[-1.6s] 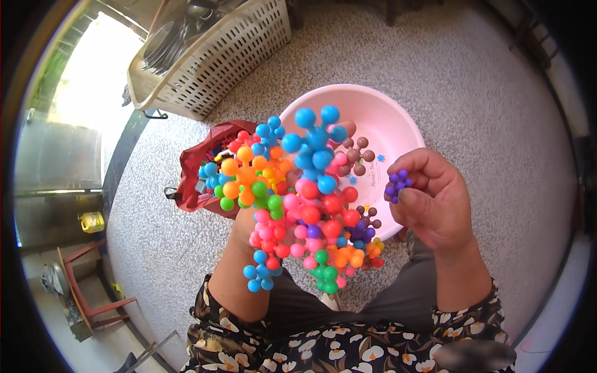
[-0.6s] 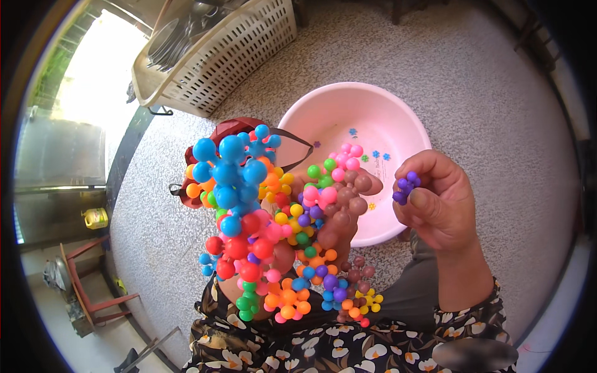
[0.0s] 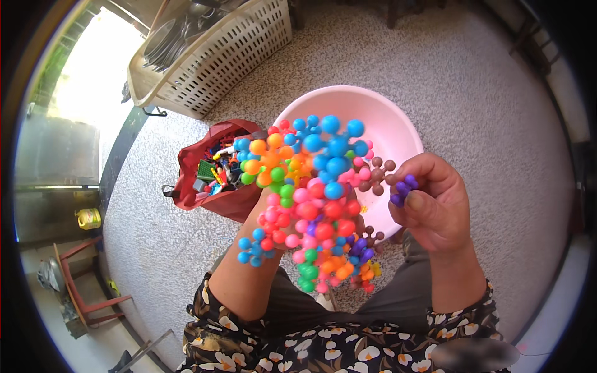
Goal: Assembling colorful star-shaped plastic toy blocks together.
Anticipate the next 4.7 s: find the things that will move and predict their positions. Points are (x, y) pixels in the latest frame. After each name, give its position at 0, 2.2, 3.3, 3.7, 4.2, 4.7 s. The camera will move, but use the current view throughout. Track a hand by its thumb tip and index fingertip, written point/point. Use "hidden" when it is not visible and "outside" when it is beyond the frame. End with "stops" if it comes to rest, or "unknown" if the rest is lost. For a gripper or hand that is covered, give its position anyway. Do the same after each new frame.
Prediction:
multicolored star block assembly: (308, 200) (389, 175) (395, 197) (398, 210) (405, 209) (350, 177)
purple star block: (404, 190) hidden hidden (381, 135) (390, 122) (437, 146)
left hand: (290, 166)/(342, 139) (365, 205)/(380, 196) (371, 225)/(381, 214) (389, 258)/(404, 197) (388, 263)/(406, 219) (362, 216)/(363, 168)
right hand: (411, 202)/(399, 178) (422, 142)/(399, 139) (393, 160)/(384, 148) (392, 140)/(377, 134) (400, 123)/(384, 122) (448, 146)/(431, 134)

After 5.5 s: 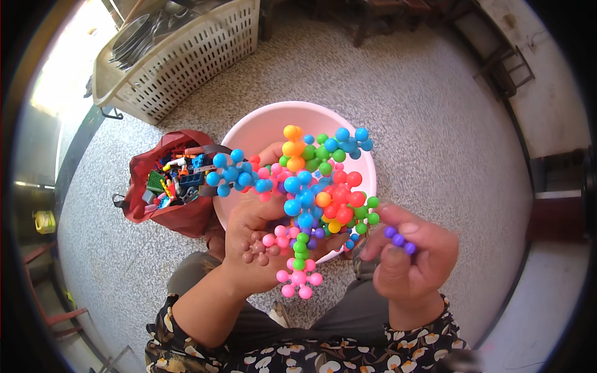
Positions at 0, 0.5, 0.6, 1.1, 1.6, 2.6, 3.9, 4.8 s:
multicolored star block assembly: (303, 200) (303, 199) (303, 196) (299, 195) (305, 202) (311, 210) stops
purple star block: (399, 241) (375, 228) (371, 224) (357, 219) (349, 235) (351, 249) (355, 246) (355, 252)
red star block: (392, 232) (394, 252) (392, 250) (389, 240) (381, 241) (375, 247) (376, 241) (376, 242)
left hand: (332, 251)/(325, 208) (328, 238)/(318, 209) (327, 234)/(317, 203) (319, 230)/(307, 197) (316, 245)/(304, 215) (311, 251)/(310, 220) (320, 266)/(316, 228) (321, 261)/(312, 228)
right hand: (385, 255)/(405, 227) (361, 234)/(378, 208) (358, 230)/(371, 204) (355, 236)/(353, 197) (347, 251)/(340, 216) (359, 267)/(342, 218) (361, 268)/(344, 225) (356, 273)/(353, 237)

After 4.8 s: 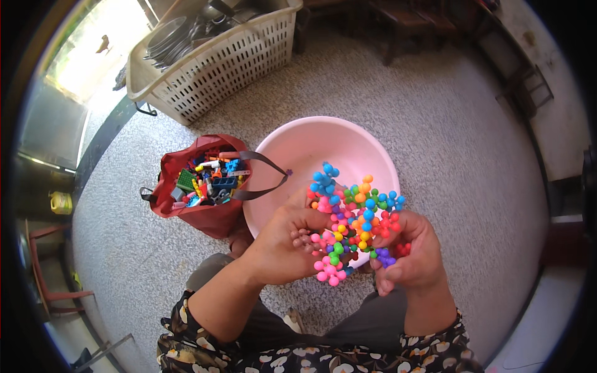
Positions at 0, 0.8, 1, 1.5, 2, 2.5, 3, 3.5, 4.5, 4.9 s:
multicolored star block assembly: (350, 221) (349, 224) (351, 223) (343, 209) (349, 213) (350, 211) (339, 198) (335, 193) (332, 198) (331, 198)
purple star block: (384, 257) (384, 255) (385, 254) (378, 234) (387, 235) (389, 235) (378, 201) (386, 208) stops
red star block: (403, 249) (403, 248) (403, 247) (419, 237) (415, 234) (411, 231) (407, 228) (374, 238) (358, 232) (356, 230)
left hand: (355, 263)/(349, 233) (350, 262)/(360, 237) (353, 269)/(357, 240) (357, 255)/(359, 215) (339, 251)/(345, 209) (334, 255)/(349, 216) (338, 235)/(342, 202) (335, 238)/(346, 216) (335, 237)/(338, 214) (333, 234)/(336, 209)
right hand: (384, 276)/(383, 244) (385, 273)/(384, 244) (384, 272)/(384, 241) (433, 214)/(404, 200) (397, 207)/(391, 185) (395, 191)/(382, 183) (402, 238)/(410, 216) (368, 253)/(382, 237) (365, 240)/(371, 229) (366, 239)/(368, 225)

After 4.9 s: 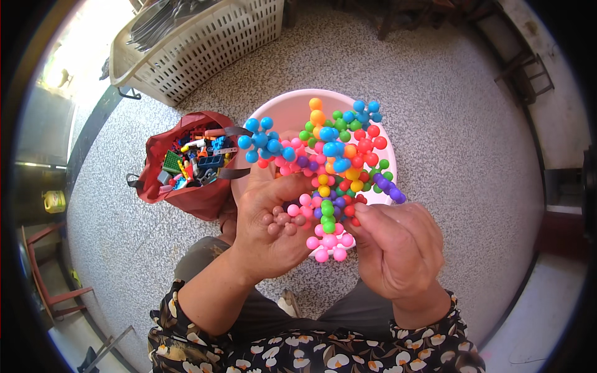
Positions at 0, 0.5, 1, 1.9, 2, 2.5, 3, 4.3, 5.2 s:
multicolored star block assembly: (322, 173) (323, 173) (321, 174) (320, 170) (320, 171) (319, 172) (320, 168) (158, 186) (163, 128)
purple star block: (389, 188) (389, 187) (386, 188) (386, 190) (387, 191) (386, 190) (371, 186) (98, 232) hidden
red star block: (352, 212) (351, 211) (350, 206) (349, 205) (351, 205) (349, 207) (334, 199) (141, 229) hidden
left hand: (324, 216)/(327, 187) (328, 218)/(331, 186) (325, 216)/(331, 183) (321, 208)/(327, 178) (326, 208)/(332, 179) (330, 213)/(334, 185) (327, 218)/(328, 181) (199, 216)/(249, 186) (332, 85)/(328, 88)
right hand: (363, 222)/(365, 207) (362, 220)/(365, 205) (359, 213)/(366, 201) (351, 219)/(367, 203) (353, 217)/(370, 203) (351, 216)/(366, 204) (354, 233)/(378, 205) (329, 210)/(330, 205) (293, 225)/(289, 220)

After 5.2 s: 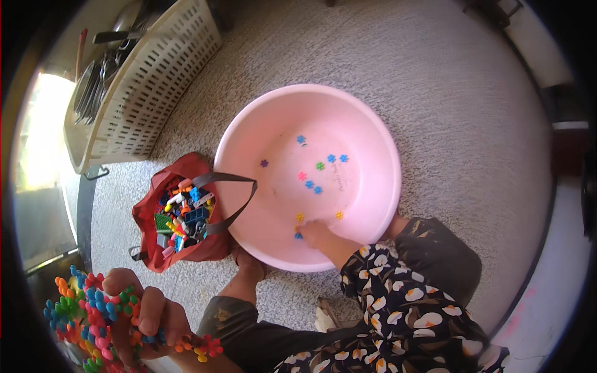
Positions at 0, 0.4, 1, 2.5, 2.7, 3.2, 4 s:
multicolored star block assembly: (107, 322) outside (195, 293) (263, 306) (267, 293) (353, 283) (350, 285)
purple star block: hidden hidden (158, 327) (240, 356) (257, 353) (433, 306) (433, 287)
blue star block: hidden hidden (339, 202) (419, 300) (420, 301) hidden hidden
left hand: (253, 141)/(269, 116) (405, 337)/(373, 141) (212, 331)/(201, 222) (316, 333)/(310, 240) (320, 326)/(312, 245) (309, 321)/(296, 283) (330, 330)/(303, 227)
right hand: (306, 235)/(301, 231) (311, 235)/(313, 235) (350, 193)/(339, 196) (443, 300)/(396, 278) (443, 301)/(393, 281) (447, 245)/(402, 229) (420, 232)/(377, 221)

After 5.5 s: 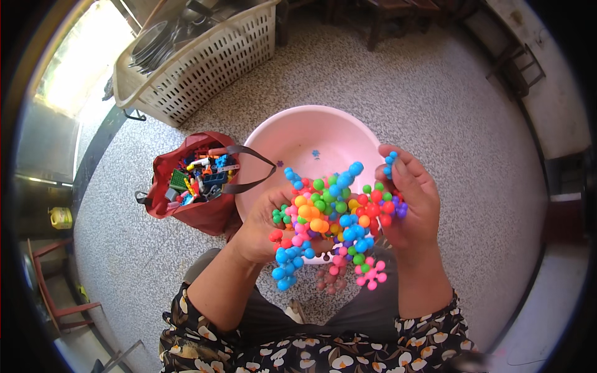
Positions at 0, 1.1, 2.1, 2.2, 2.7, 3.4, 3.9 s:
multicolored star block assembly: (331, 222) (337, 200) (334, 217) (333, 217) (336, 220) (334, 216) (335, 212)
purple star block: (398, 206) (367, 155) (357, 177) (357, 179) (363, 184) (361, 181) (359, 176)
blue star block: (389, 164) (383, 217) (374, 235) (372, 237) (371, 240) (369, 235) (371, 227)
red star block: hidden (415, 234) (407, 246) (403, 247) (401, 248) (396, 244) (397, 239)
left hand: (314, 244)/(326, 192) (320, 262)/(325, 163) (314, 267)/(329, 217) (313, 265)/(328, 215) (314, 266)/(333, 220) (319, 263)/(333, 218) (320, 257)/(332, 211)
right hand: (399, 159)/(384, 152) (373, 229)/(385, 202) (360, 248)/(370, 220) (357, 250)/(367, 221) (356, 251)/(367, 227) (355, 244)/(366, 227) (355, 239)/(366, 218)

